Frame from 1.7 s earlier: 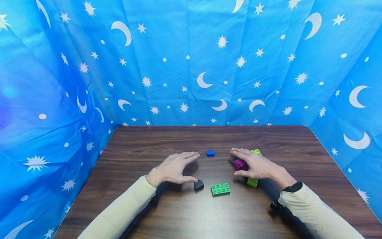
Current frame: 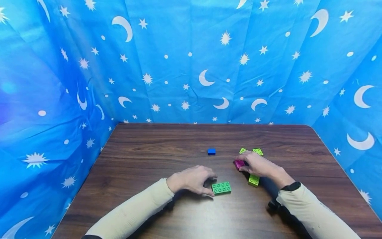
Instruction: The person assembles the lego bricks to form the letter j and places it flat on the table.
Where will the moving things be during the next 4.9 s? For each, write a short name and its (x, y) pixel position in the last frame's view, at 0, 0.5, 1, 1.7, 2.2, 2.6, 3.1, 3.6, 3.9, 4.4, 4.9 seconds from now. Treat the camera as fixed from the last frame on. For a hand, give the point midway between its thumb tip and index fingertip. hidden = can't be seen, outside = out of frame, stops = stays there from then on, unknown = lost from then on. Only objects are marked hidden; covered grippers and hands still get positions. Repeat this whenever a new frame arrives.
long green lego brick: (221, 188) (222, 188) (215, 180) (210, 172) stops
pink square lego brick: (239, 165) (239, 165) (238, 164) (239, 164) (238, 163) (235, 163) (231, 163) (226, 164) (224, 164) (220, 167) (219, 168)
left hand: (218, 187) (219, 189) (211, 181) (208, 171) stops
right hand: (239, 164) (238, 164) (238, 165) (238, 165) (238, 164) (235, 165) (230, 164) (225, 165) (222, 166) (219, 168) (218, 169)

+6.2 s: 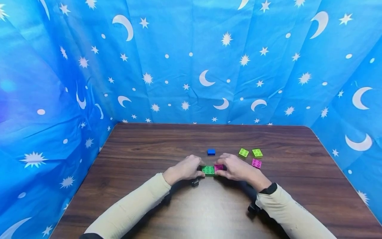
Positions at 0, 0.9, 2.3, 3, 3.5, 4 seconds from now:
black lego brick: (195, 183) (195, 183) (191, 185) (191, 183) (191, 180) (193, 174)
left hand: (208, 171) (204, 169) (196, 188) (196, 185) (196, 181) (199, 174)

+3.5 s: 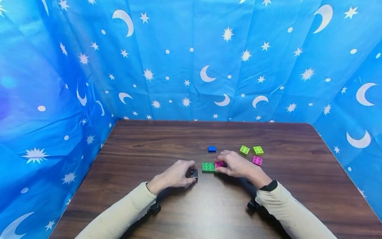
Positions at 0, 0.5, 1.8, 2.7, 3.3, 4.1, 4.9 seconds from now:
black lego brick: (193, 174) (196, 168) (200, 164) (201, 163) stops
left hand: (199, 175) (201, 168) (207, 164) (209, 163) stops

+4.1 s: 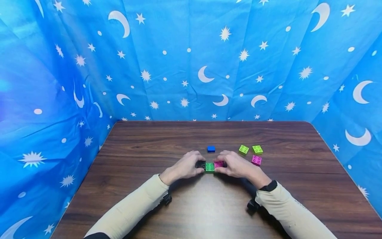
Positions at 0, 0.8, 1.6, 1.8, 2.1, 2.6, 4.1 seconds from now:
right hand: (217, 166) (218, 167) (216, 165) (217, 163) (220, 159) (226, 152) (240, 145)

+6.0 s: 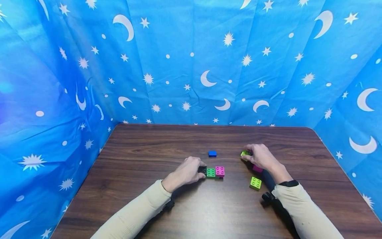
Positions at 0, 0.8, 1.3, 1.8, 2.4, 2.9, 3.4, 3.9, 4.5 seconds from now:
lime square lego brick: (245, 155) (241, 154) (236, 155) (232, 155) (231, 157) (230, 159) (227, 161) (225, 163) (223, 164)
right hand: (245, 153) (241, 152) (236, 154) (231, 155) (231, 158) (229, 159) (226, 162) (224, 163) (222, 165)

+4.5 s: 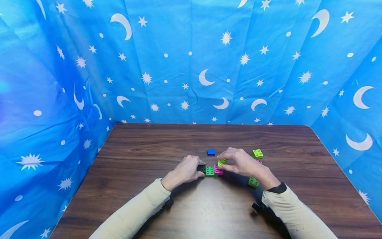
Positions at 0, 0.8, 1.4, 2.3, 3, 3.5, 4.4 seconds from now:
right hand: (221, 164) (219, 165) (219, 166) (218, 166) (218, 167) (217, 167) (228, 154)

